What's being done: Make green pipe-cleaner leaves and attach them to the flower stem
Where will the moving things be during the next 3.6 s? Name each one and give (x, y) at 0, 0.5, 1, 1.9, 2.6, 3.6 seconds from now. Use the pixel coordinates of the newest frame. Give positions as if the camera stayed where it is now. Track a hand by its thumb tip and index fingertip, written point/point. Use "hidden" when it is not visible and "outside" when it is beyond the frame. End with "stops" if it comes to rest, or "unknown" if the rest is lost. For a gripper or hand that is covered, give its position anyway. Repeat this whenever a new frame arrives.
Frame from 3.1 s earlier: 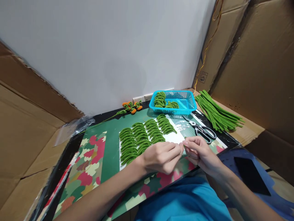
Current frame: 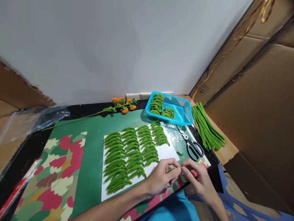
folded green pipe-cleaner leaf: (172, 171) (169, 171) (174, 169) (183, 168) (179, 166) (179, 168)
left hand: (184, 170)/(180, 174) (182, 170)/(176, 174) (183, 169)/(180, 172) (184, 169)/(179, 178) (182, 168)/(177, 179) (182, 170)/(175, 182)
right hand: (183, 169)/(184, 176) (179, 170)/(180, 179) (182, 165)/(183, 178) (189, 159)/(186, 168) (182, 161)/(180, 158) (185, 165)/(181, 158)

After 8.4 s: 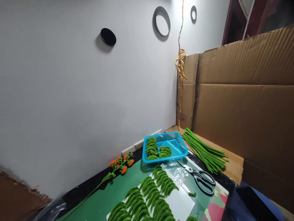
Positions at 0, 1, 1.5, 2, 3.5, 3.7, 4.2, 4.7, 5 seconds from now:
folded green pipe-cleaner leaf: hidden hidden hidden (196, 214) (201, 213) (206, 217) outside (187, 198) (183, 191)

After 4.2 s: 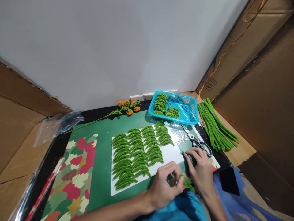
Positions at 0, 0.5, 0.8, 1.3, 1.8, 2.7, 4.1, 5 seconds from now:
folded green pipe-cleaner leaf: (186, 182) (176, 156) (174, 151) (175, 150) (173, 149) (173, 151) (174, 149) (175, 153)
left hand: (183, 178)/(178, 181) (176, 151)/(173, 150) (174, 148)/(170, 149) (177, 151)/(177, 147) (178, 150)/(176, 146) (179, 153)/(174, 149) (176, 147)/(173, 146) (176, 152)/(177, 157)
right hand: (187, 154)/(185, 155) (184, 160)/(180, 159) (181, 156)/(175, 154) (182, 153)/(178, 148) (182, 154)/(175, 151) (179, 152)/(176, 151) (177, 151)/(174, 149) (179, 148)/(174, 149)

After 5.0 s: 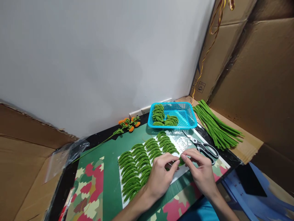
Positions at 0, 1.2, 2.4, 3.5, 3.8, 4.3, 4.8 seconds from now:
folded green pipe-cleaner leaf: (181, 161) (182, 164) (179, 166) (172, 158) stops
left hand: (181, 160)/(184, 165) (185, 165)/(183, 162) (198, 195)/(194, 189) (207, 217)/(202, 207) (206, 217)/(202, 206) (203, 208)/(200, 204) (201, 204)/(199, 201)
right hand: (183, 155)/(179, 157) (188, 165)/(187, 167) (185, 163)/(181, 165) (178, 158)/(173, 154) (180, 158)/(175, 151) (179, 157)/(179, 156) (206, 130)/(208, 131)

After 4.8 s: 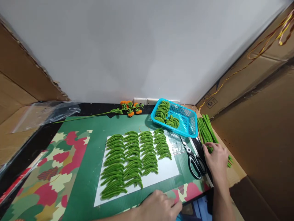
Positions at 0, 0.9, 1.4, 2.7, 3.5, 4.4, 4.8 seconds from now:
long green pipe cleaner: (208, 146) (222, 134) (166, 146) (143, 108) (142, 110) (151, 112) (157, 114)
left hand: (174, 212)/(174, 209) (182, 207)/(175, 207) (165, 135)/(166, 141) (142, 99)/(139, 121) (150, 110)/(144, 123) (154, 107)/(158, 124) (151, 107)/(158, 128)
right hand: (204, 143)/(204, 146) (220, 142)/(221, 143) (179, 169)/(176, 168) (160, 97)/(148, 104) (156, 100)/(151, 104) (157, 96)/(155, 109) (171, 92)/(169, 100)

